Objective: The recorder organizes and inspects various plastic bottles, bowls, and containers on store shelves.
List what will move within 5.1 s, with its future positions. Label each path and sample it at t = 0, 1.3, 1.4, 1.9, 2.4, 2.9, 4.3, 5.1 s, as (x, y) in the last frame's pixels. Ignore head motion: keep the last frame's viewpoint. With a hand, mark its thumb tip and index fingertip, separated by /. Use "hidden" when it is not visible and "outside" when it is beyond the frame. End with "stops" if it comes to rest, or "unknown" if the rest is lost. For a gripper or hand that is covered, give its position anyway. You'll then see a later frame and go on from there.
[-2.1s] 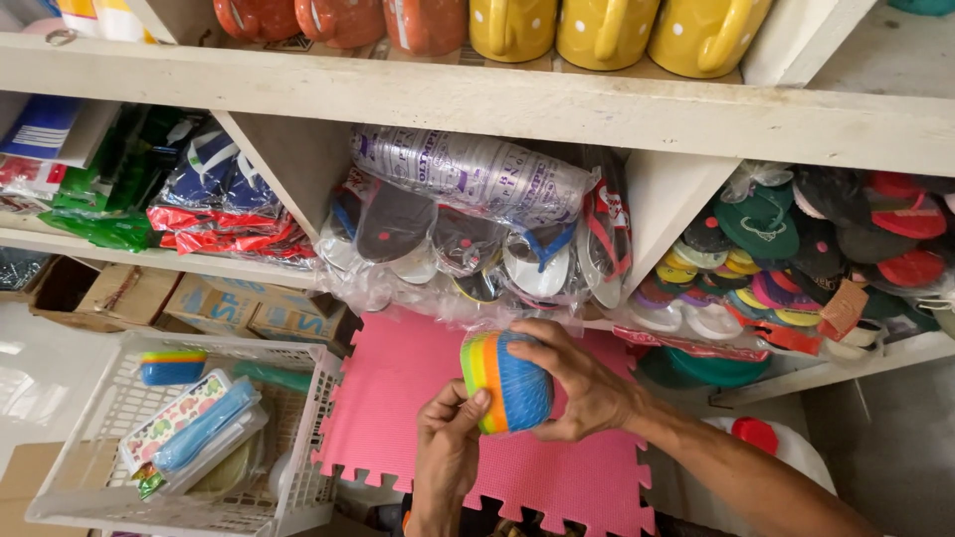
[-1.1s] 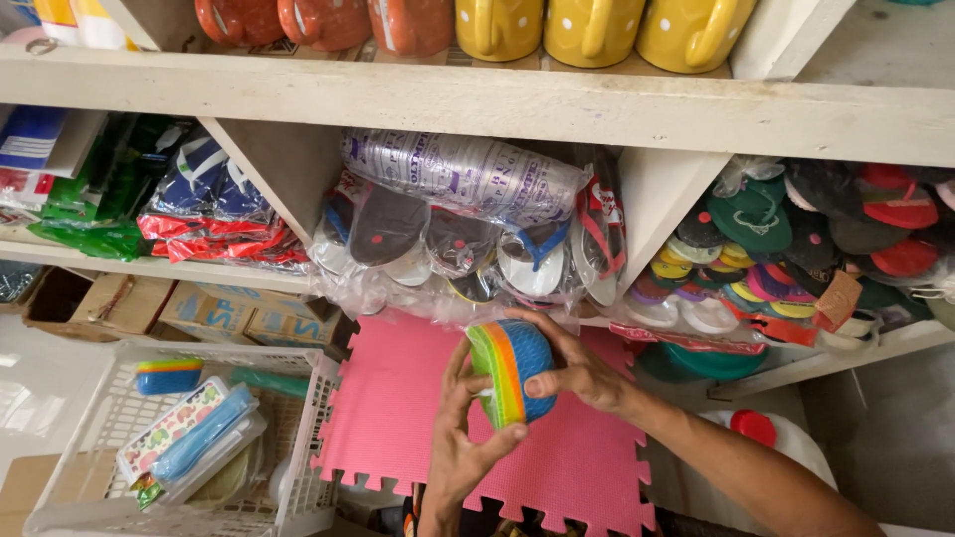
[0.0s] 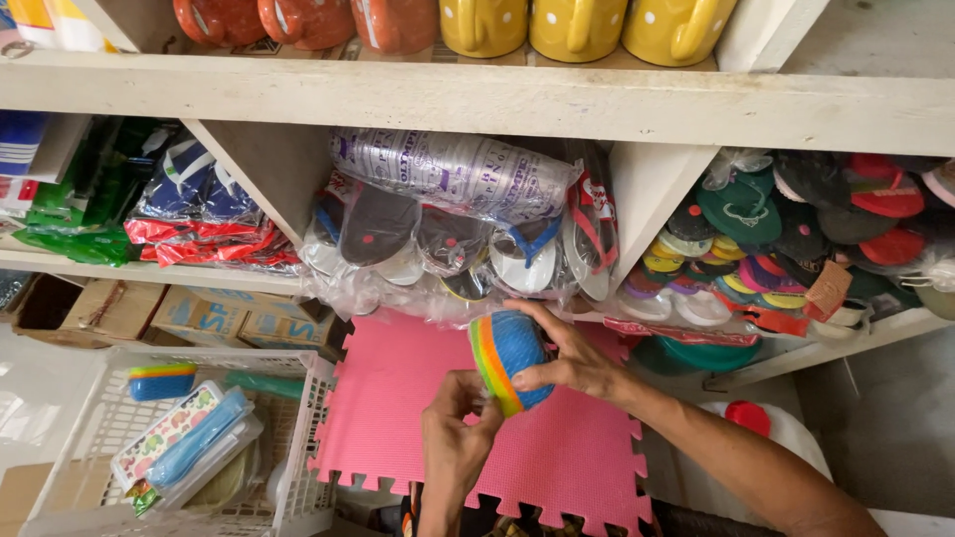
netted pack of colorful plastic bowls: (510, 361) (515, 354) (515, 355) (513, 351) (519, 346) (517, 343) outside outside
left hand: (496, 401)/(492, 390) (511, 391)/(493, 364) (508, 392)/(492, 370) (505, 388)/(485, 369) (502, 388)/(486, 362) (512, 391)/(492, 362) (478, 370)/(467, 325) (548, 377)/(551, 353)
right hand: (522, 384)/(506, 305) (524, 354)/(511, 308) (527, 359)/(513, 306) (525, 353)/(513, 305) (530, 349)/(519, 302) (529, 338)/(520, 302) outside outside

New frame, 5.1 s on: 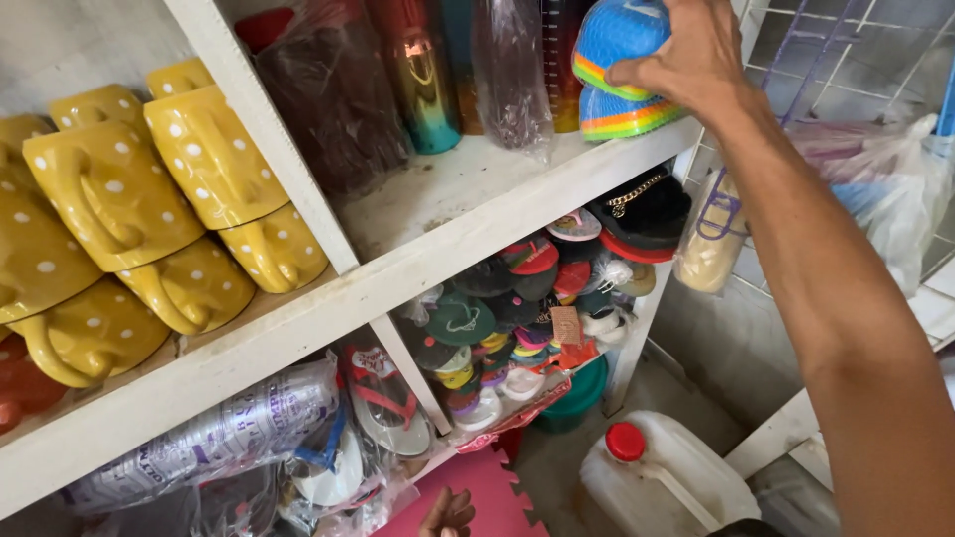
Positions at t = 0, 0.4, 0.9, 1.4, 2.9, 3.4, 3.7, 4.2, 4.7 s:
netted pack of colorful plastic bowls: (621, 48) (617, 46) (612, 63) (610, 69) (609, 75) (621, 73) stops
netted pack of colorful plastic bowls: (627, 113) (627, 113) (627, 113) (620, 112) (612, 126) (623, 124) stops
left hand: (448, 516)/(444, 485) (455, 510)/(454, 487) (557, 309)/(540, 279) (649, 131)/(547, 111) (640, 145)/(548, 88) (630, 145)/(562, 100) (624, 149)/(562, 95) (553, 136)/(497, 107) (567, 142)/(539, 107)
right hand: (612, 77)/outside (607, 70)/(630, 20) (600, 82)/(612, 32) (600, 89)/(616, 32) (599, 105)/(622, 16) (606, 111)/(673, 28) (606, 121)/(682, 34) (608, 131)/(686, 45) (602, 132)/(692, 40)

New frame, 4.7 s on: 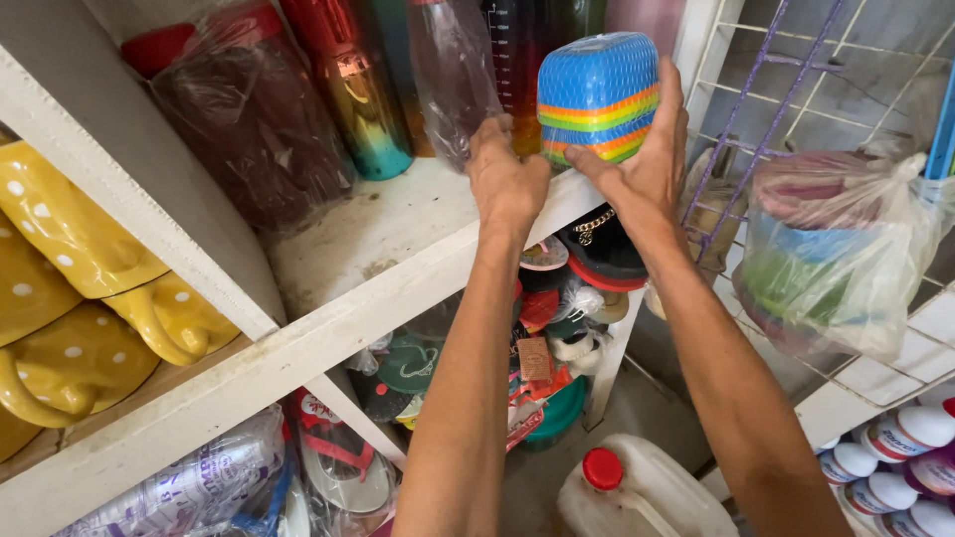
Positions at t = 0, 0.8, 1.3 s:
left hand: (534, 161)/(506, 119) (549, 166)/(536, 122) (522, 159)/(506, 108)
right hand: (572, 154)/(673, 60) (568, 158)/(655, 73) (560, 170)/(647, 88)

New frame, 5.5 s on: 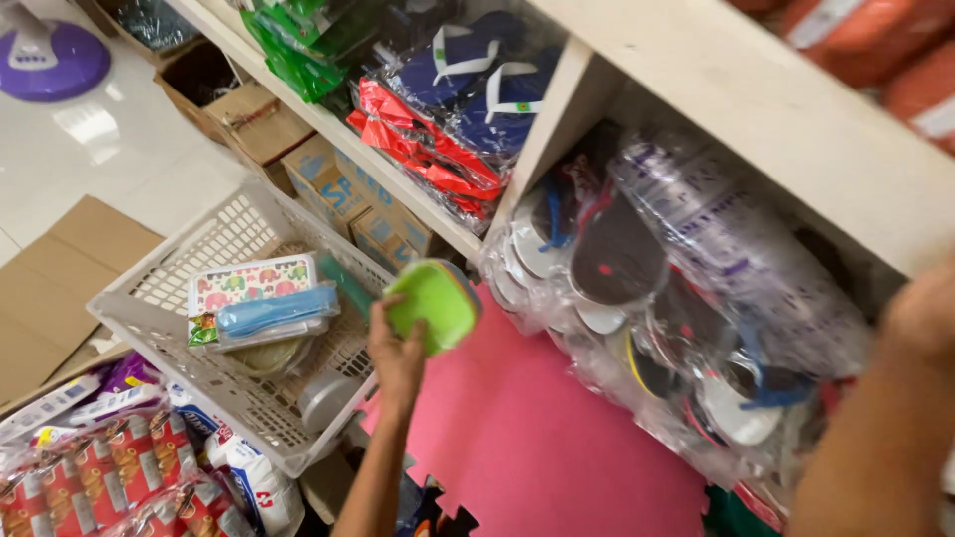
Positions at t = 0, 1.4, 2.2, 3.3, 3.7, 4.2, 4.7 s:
netted pack of colorful plastic bowls: (433, 306) (611, 498) (590, 515) outside outside (649, 536) outside
left hand: (421, 325)/(409, 304) (546, 500)/(543, 448) (549, 498)/(547, 486) (585, 508)/(594, 464) (607, 508)/(610, 484) (596, 467)/(606, 442) (622, 511)/(618, 467)
right hand: (819, 291)/(823, 290) (676, 521)/(614, 460) outside/(601, 449) outside/(613, 467) outside/(630, 476) (712, 514)/(655, 485) outside/(726, 480)

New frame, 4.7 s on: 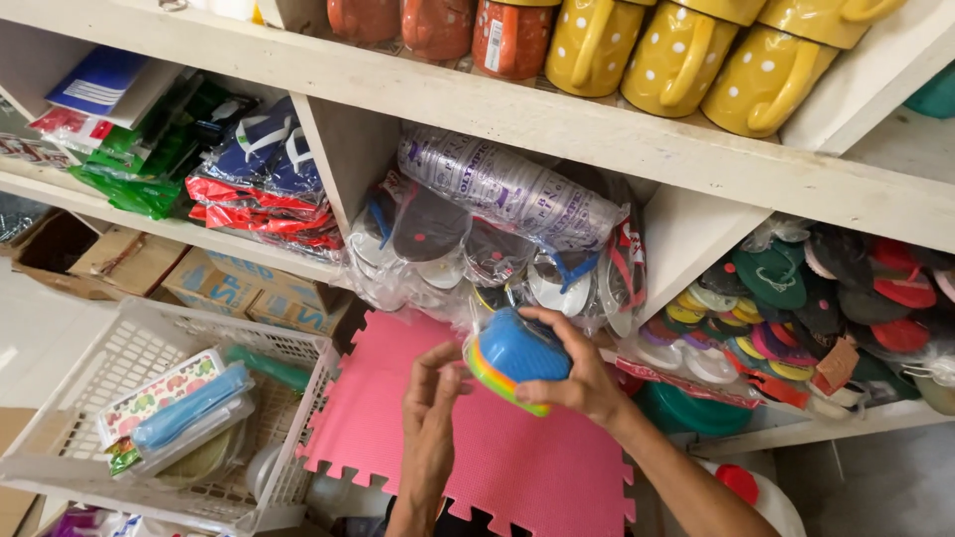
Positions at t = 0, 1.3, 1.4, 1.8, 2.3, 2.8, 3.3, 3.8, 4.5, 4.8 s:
netted pack of colorful plastic bowls: (518, 359) (563, 338) (567, 340) (572, 341) (587, 290) (781, 245) outside outside outside outside
left hand: (455, 368)/(455, 348) (553, 399)/(543, 378) (556, 401)/(547, 377) (522, 394)/(521, 365) (521, 337)/(520, 305) (683, 287)/(681, 261) outside outside outside outside
right hand: (525, 391)/(520, 317) (574, 402)/(599, 295) (581, 404)/(602, 298) (597, 401)/(617, 303) (642, 363)/(676, 240) (815, 329)/(917, 188) outside outside outside outside

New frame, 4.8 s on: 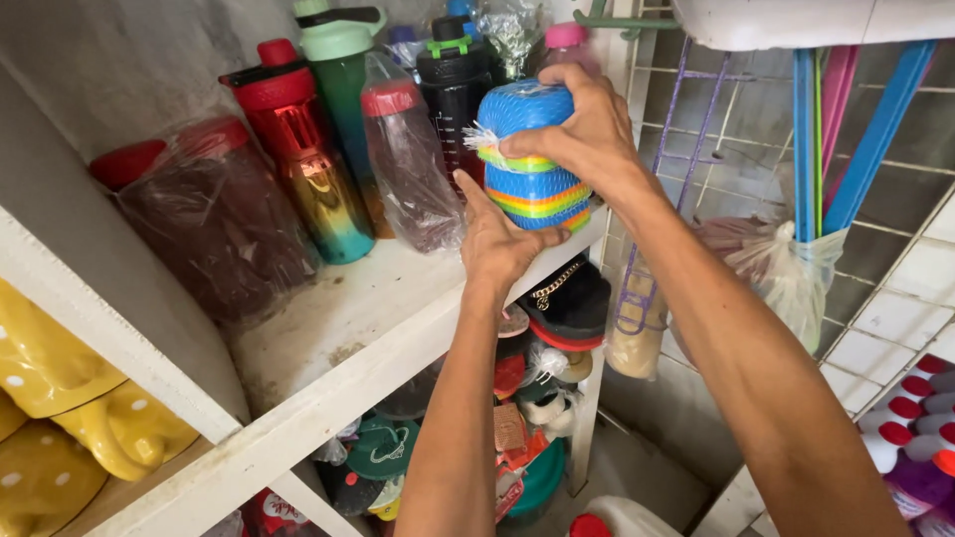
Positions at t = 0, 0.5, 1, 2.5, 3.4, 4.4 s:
netted pack of colorful plastic bowls: (525, 125) (532, 139) (527, 141) (547, 169) stops
left hand: (570, 237)/(447, 175) (576, 235)/(456, 173) (574, 236)/(471, 171) (566, 237)/(467, 183) (458, 237)/(402, 200) outside
right hand: (511, 151)/(546, 77) (520, 161)/(548, 102) (510, 161)/(547, 94) (558, 251)/(594, 209) (511, 307)/(511, 281) outside

